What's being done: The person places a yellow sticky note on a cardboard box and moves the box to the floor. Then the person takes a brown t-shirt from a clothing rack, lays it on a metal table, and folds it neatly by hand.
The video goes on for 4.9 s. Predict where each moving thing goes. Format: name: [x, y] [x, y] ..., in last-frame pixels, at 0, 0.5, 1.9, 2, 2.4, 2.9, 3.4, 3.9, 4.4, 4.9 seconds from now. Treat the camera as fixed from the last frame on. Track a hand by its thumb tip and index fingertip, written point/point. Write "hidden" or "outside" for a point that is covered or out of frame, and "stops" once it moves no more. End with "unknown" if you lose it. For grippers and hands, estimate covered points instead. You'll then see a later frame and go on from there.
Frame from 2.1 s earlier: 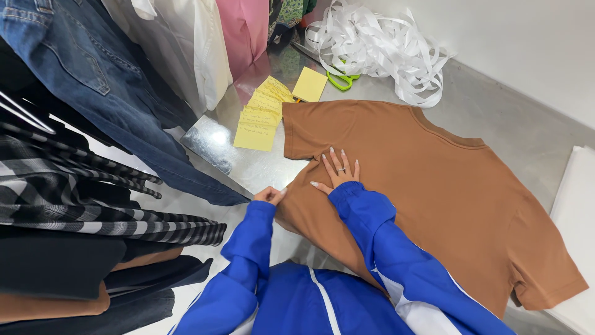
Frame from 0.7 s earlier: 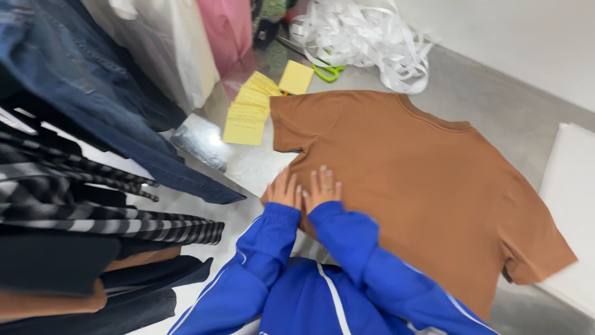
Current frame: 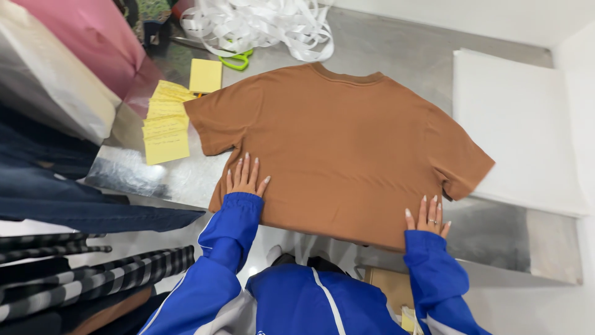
left hand: [268, 178]/[257, 160] [313, 187]/[306, 169] [369, 188]/[363, 171] [351, 187]/[343, 169] [272, 161]/[261, 144] [286, 156]/[270, 142] [246, 154]/[227, 150] [272, 147]/[267, 139] [255, 167]/[247, 149] [299, 199]/[291, 178]
right hand: [406, 212]/[423, 197] [351, 215]/[355, 195] [353, 189]/[354, 168] [357, 184]/[360, 163] [370, 174]/[382, 153] [325, 170]/[332, 149] [375, 147]/[391, 136] stops

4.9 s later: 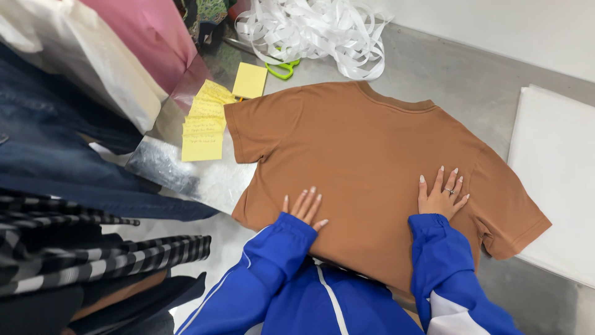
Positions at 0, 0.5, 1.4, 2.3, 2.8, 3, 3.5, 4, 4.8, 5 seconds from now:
brown t-shirt: [372, 181] [374, 183] [371, 181] [369, 173] [371, 169] [370, 172] [371, 179] [374, 190] [363, 200] [360, 204]
left hand: [325, 222]/[321, 197] [255, 210]/[247, 195] [350, 187]/[345, 162] [359, 136]/[354, 116] [349, 107]/[342, 89] [348, 126]/[334, 109] [289, 189]/[274, 168] [257, 210]/[248, 193] [255, 226]/[245, 218] [249, 231]/[239, 222]
right hand: [422, 177]/[442, 169] [423, 176]/[442, 168] [421, 177]/[441, 168] [391, 154]/[407, 136] [419, 132]/[441, 120] [392, 139]/[411, 125] [368, 188]/[383, 170] [424, 254]/[443, 237] [431, 307]/[446, 309] [414, 303]/[430, 301]

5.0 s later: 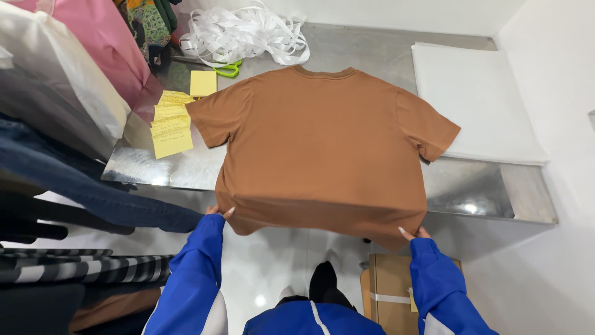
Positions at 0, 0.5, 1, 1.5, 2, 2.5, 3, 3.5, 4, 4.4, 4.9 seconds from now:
brown t-shirt: [323, 151] [322, 162] [319, 159] [322, 141] [322, 146] [320, 142] [321, 141] stops
left hand: [233, 196]/[221, 196] [229, 227]/[215, 226] [204, 207]/[198, 201] [210, 155]/[216, 151] [225, 148]/[215, 144] [224, 146]/[217, 149] [236, 154]/[229, 145] [225, 149]/[217, 144] [214, 157]/[206, 153] [232, 135]/[217, 128] [223, 143]/[212, 144]
right hand: [394, 225]/[406, 221] [397, 253]/[406, 259] [446, 225]/[448, 216] [457, 180]/[454, 183] [425, 175]/[428, 171] [413, 164]/[424, 161] [407, 165]/[417, 160] [405, 165]/[408, 154] [430, 171]/[440, 168] [416, 156]/[433, 145] [420, 155]/[435, 152]

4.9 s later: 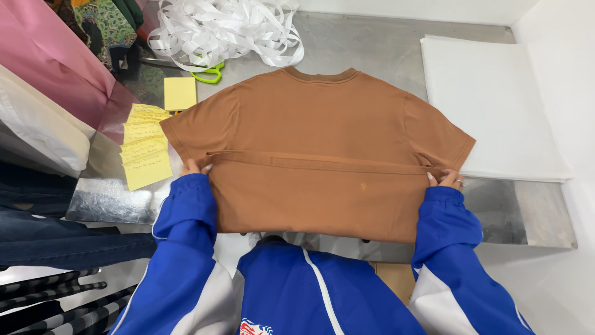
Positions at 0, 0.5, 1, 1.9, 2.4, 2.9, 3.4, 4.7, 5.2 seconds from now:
left hand: [210, 165]/[197, 167] [298, 186]/[290, 166] [211, 200]/[196, 198] [206, 207]/[193, 207] [241, 204]/[227, 185] [277, 204]/[266, 184] [245, 188]/[218, 175] [204, 161]/[190, 163] [197, 129]/[189, 124]
right hand: [428, 172]/[445, 169] [346, 186]/[360, 163] [424, 210]/[446, 201] [435, 210]/[449, 211] [379, 194]/[395, 177] [363, 187]/[375, 168] [332, 188]/[339, 167] [252, 182]/[247, 165] [230, 154]/[224, 150]

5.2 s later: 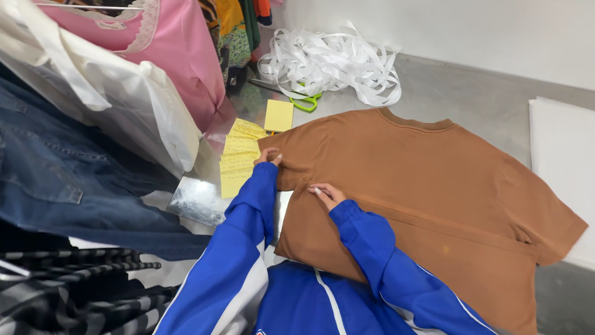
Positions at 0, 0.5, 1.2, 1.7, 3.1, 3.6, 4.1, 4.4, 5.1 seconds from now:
brown t-shirt: [404, 205] [405, 205] [416, 203] [428, 209] [446, 225] [448, 225] [448, 225] [447, 224] [442, 220]
left hand: [283, 154]/[277, 148] [288, 155]/[275, 150] [328, 153]/[328, 136] [322, 213]/[317, 210] [351, 264]/[336, 253] [348, 272]/[331, 251] [345, 281]/[340, 269] [349, 243]/[337, 238] [384, 233]/[380, 217]
right hand: [316, 189]/[310, 184] [322, 185]/[314, 183] [338, 135]/[335, 151] [332, 145]/[356, 132] [384, 290]/[387, 281] [389, 289]/[393, 290] [387, 297]/[393, 291] [404, 267]/[408, 279] [405, 220]/[417, 215]

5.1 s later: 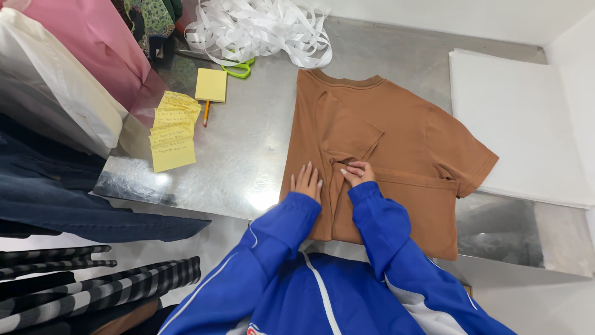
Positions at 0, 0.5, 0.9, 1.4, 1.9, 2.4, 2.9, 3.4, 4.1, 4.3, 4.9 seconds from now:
left hand: [320, 181]/[317, 169] [338, 185]/[325, 163] [322, 167]/[316, 150] [327, 152]/[320, 137] [320, 127]/[312, 114] [326, 116]/[322, 103] [325, 91]/[319, 78] [327, 97]/[324, 85] [382, 158]/[376, 138] [386, 165]/[383, 145] [385, 152]/[379, 137]
right hand: [342, 169]/[353, 164] [355, 166]/[363, 163] [352, 138]/[366, 142] [363, 155]/[384, 149] [381, 151]/[397, 151] [385, 136]/[395, 141] [388, 136]/[400, 127] [328, 116]/[338, 101] [390, 156]/[400, 144] [391, 158]/[399, 146] [393, 165]/[393, 148]

